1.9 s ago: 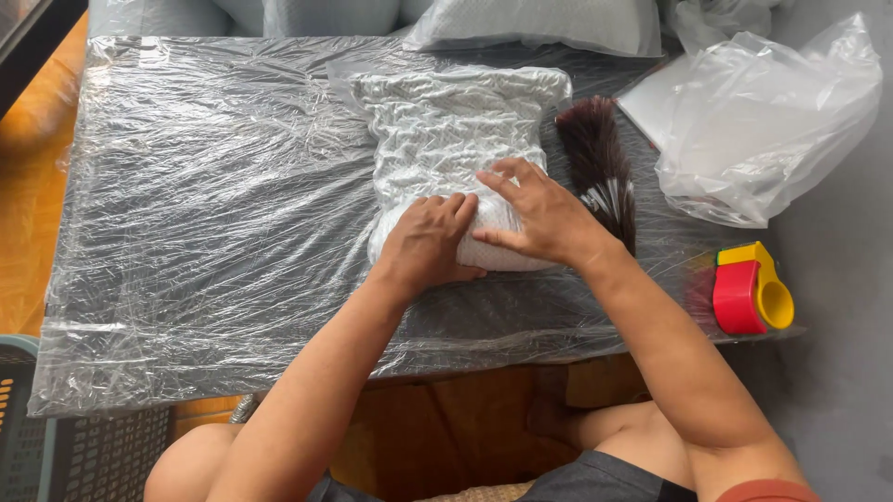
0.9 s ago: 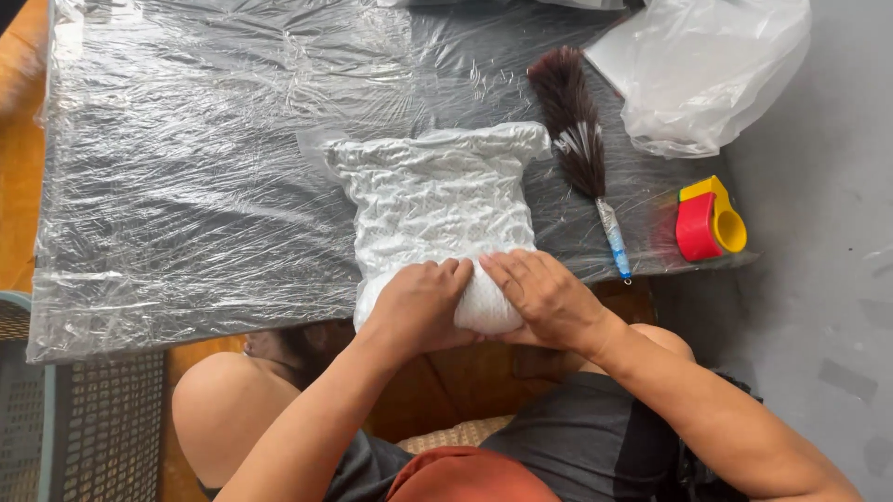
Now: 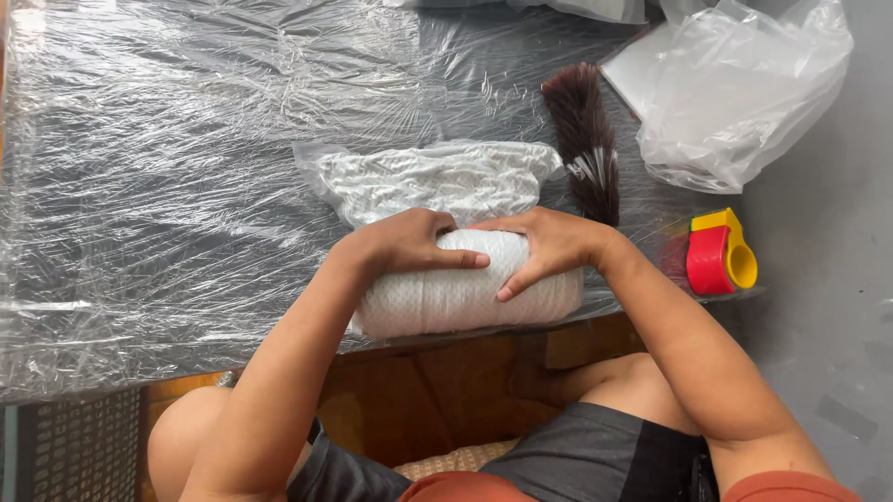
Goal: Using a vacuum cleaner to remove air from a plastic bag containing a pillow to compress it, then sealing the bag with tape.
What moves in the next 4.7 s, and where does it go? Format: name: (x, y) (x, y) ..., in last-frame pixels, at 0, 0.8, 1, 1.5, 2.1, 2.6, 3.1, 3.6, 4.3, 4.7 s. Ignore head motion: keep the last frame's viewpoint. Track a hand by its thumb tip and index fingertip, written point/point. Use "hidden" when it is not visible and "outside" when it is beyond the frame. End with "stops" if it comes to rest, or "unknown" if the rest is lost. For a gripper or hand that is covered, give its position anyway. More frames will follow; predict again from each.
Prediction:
white pillow in clear plastic bag: (453, 244) (449, 251) (451, 242) (458, 213) (458, 206) (456, 200) (453, 192) (449, 191) stops
left hand: (491, 265)/(456, 248) (499, 314)/(443, 251) (497, 294)/(444, 238) (490, 200)/(440, 180) (479, 161)/(442, 163) (445, 123)/(424, 126) (439, 113)/(418, 129) (439, 112)/(422, 124) (444, 131)/(422, 133) (429, 135)/(428, 133)
right hand: (506, 301)/(474, 228) (495, 305)/(487, 233) (483, 260)/(479, 218) (471, 168)/(475, 187) (475, 145)/(486, 161) (479, 131)/(483, 123) (465, 120)/(468, 127) (462, 129)/(466, 133) (446, 153)/(470, 135) (443, 145)/(466, 131)

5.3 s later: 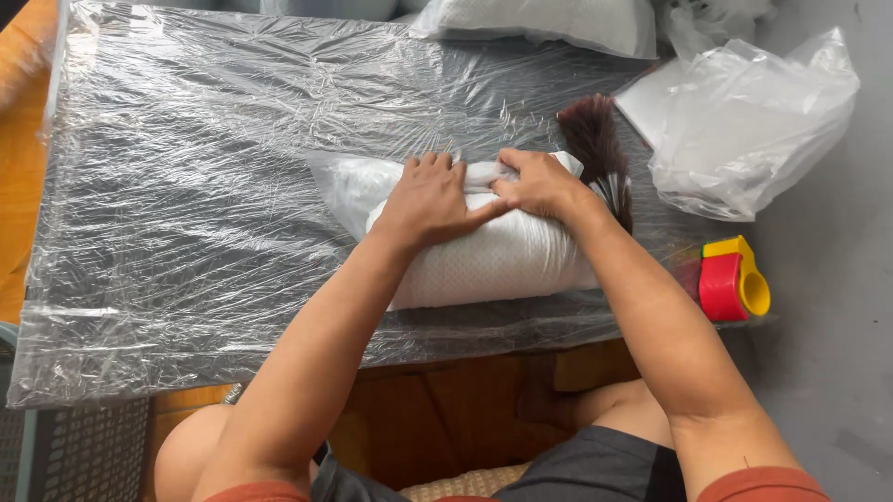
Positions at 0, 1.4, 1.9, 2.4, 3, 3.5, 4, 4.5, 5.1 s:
white pillow in clear plastic bag: (472, 231) (483, 267) (487, 276) (514, 271) (523, 268) (521, 266) (523, 268) (550, 261) (557, 258)
left hand: (518, 203)/(458, 178) (504, 338)/(468, 227) (502, 347)/(474, 247) (519, 356)/(516, 237) (522, 341)/(527, 269) (534, 342)/(551, 264) (537, 338)/(566, 252) (557, 336)/(542, 265) (543, 335)/(535, 262)
right hand: (491, 190)/(498, 179) (497, 231)/(507, 215) (512, 357)/(513, 237) (531, 336)/(541, 249) (520, 329)/(547, 263) (535, 300)/(555, 263) (537, 296)/(563, 265) (524, 340)/(558, 277) outside

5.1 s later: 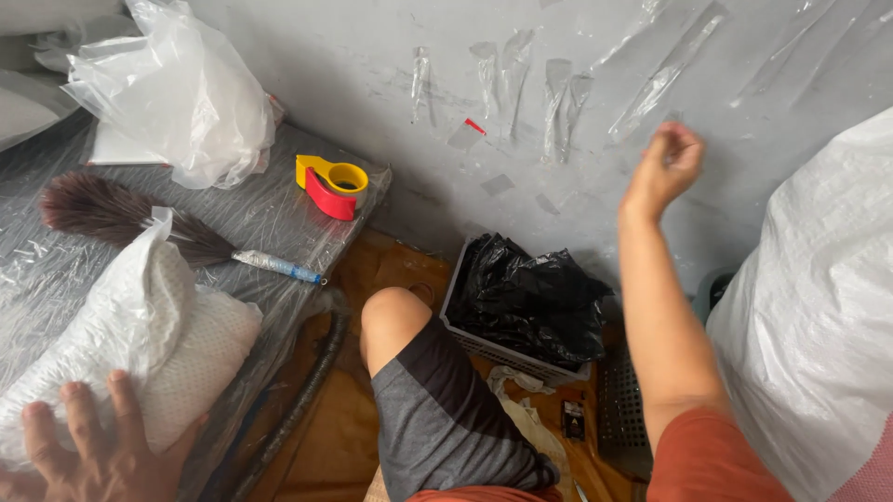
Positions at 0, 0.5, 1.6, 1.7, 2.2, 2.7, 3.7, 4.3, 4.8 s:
white pillow in clear plastic bag: (126, 356) (129, 354) (131, 354) (129, 354) (100, 405) (112, 392) stops
strip of clear tape: (781, 53) (793, 39) (832, 17) (818, 21) (514, 138) (166, 384) (160, 375) (170, 375) (179, 377)
left hand: (205, 407)/(114, 380) (207, 417)/(113, 383) (211, 408)/(121, 382) (213, 408)/(119, 383) (210, 424)/(143, 376) (211, 409)/(137, 368) (210, 405)/(131, 370) (203, 407)/(142, 374) (207, 409)/(143, 366)
right hand: (665, 133)/(668, 129) (754, 86)/(765, 91) (808, 67)/(799, 81) (795, 79)/(787, 89) (544, 184)/(543, 202) (231, 378)/(224, 385) (199, 389)/(195, 402) stops

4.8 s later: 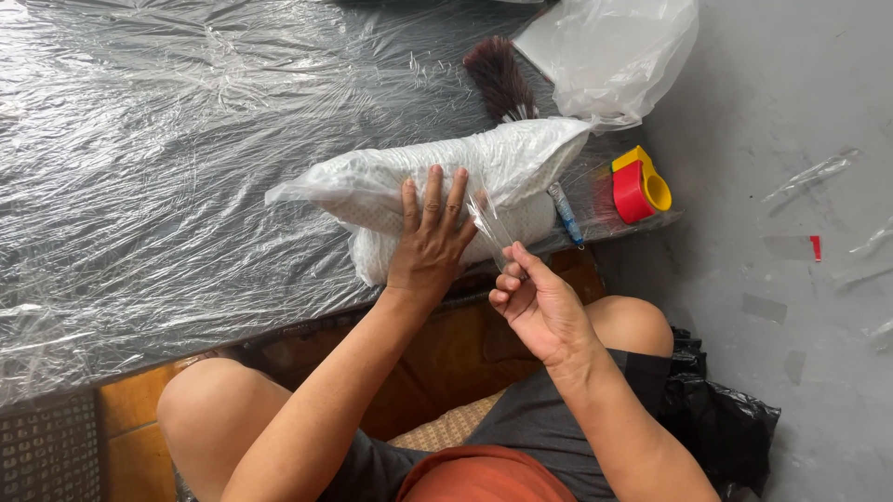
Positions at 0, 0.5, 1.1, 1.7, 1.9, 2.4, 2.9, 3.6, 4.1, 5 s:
strip of clear tape: (488, 223) (494, 227) (490, 239) (491, 235) (491, 233) (488, 235) (488, 234) (493, 209) (487, 185) (491, 196)
right hand: (516, 245)/(504, 250) (521, 262)/(506, 256) (529, 195)/(511, 152) (515, 188)/(471, 154) (512, 189)/(471, 153) (499, 175)/(458, 134) (503, 232)/(483, 181) (497, 221)/(493, 215) (500, 174)/(507, 187) (504, 184)/(513, 202)

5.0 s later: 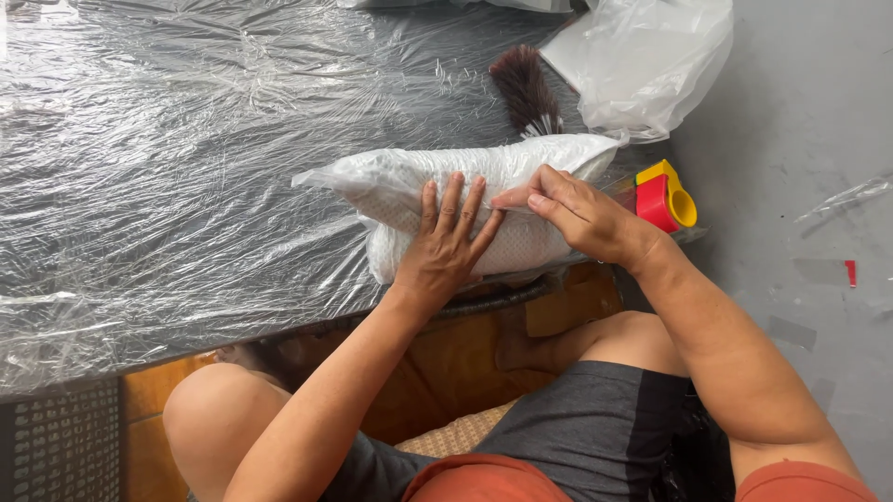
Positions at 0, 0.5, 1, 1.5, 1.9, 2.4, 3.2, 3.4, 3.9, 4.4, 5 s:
white pillow in clear plastic bag: (467, 204) (469, 204) (469, 207) (469, 203) (468, 197) (470, 197) (470, 193) (471, 193) (471, 187) stops
strip of clear tape: (513, 204) (513, 203) (515, 215) (505, 231) (498, 237) (497, 242) (491, 241) (490, 239) (486, 231) (488, 226) (487, 223)
left hand: (472, 277)/(504, 206) (472, 280)/(513, 214) (472, 280)/(504, 212) (471, 281)/(493, 196) (470, 276)/(491, 180) (471, 273)/(493, 185) (473, 264)/(491, 182) (473, 262)/(494, 181) (472, 259)/(494, 171) (477, 263)/(491, 169) (473, 263)/(490, 163)
right hand: (529, 193)/(537, 211) (525, 192)/(536, 210) (529, 216)/(540, 227) (508, 255)/(516, 253) (498, 257)/(503, 253) (498, 261)/(497, 258) (494, 260)/(493, 255) (493, 257)/(490, 252) (491, 248)/(487, 242) (487, 250)/(493, 227) (478, 259)/(472, 229)

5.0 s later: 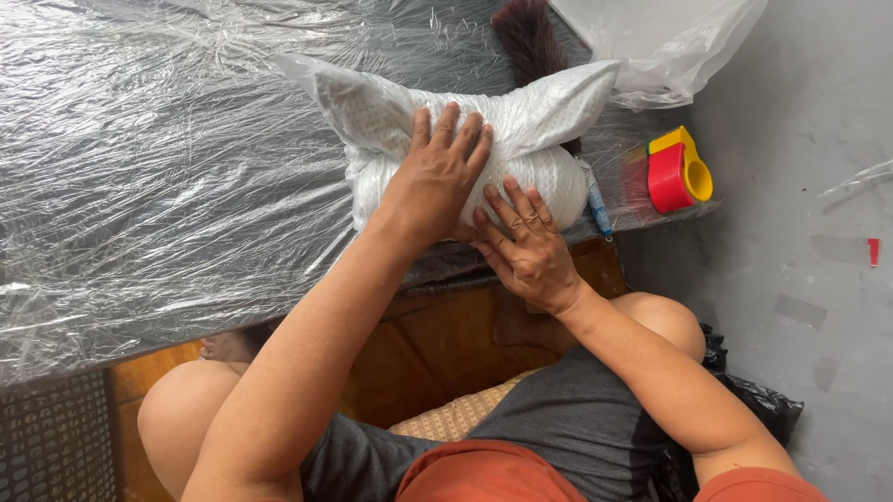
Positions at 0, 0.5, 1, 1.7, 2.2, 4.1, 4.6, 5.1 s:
left hand: (470, 245)/(489, 133) (503, 221)/(482, 129) (490, 231)/(481, 127) (477, 249)/(483, 145) (480, 253)/(478, 148) (488, 245)/(478, 119) (495, 211)/(483, 117) (481, 147)/(483, 121)
right hand: (475, 243)/(469, 209) (473, 242)/(473, 206) (474, 266)/(483, 224) (508, 242)/(500, 210) (478, 148)/(472, 109) unknown

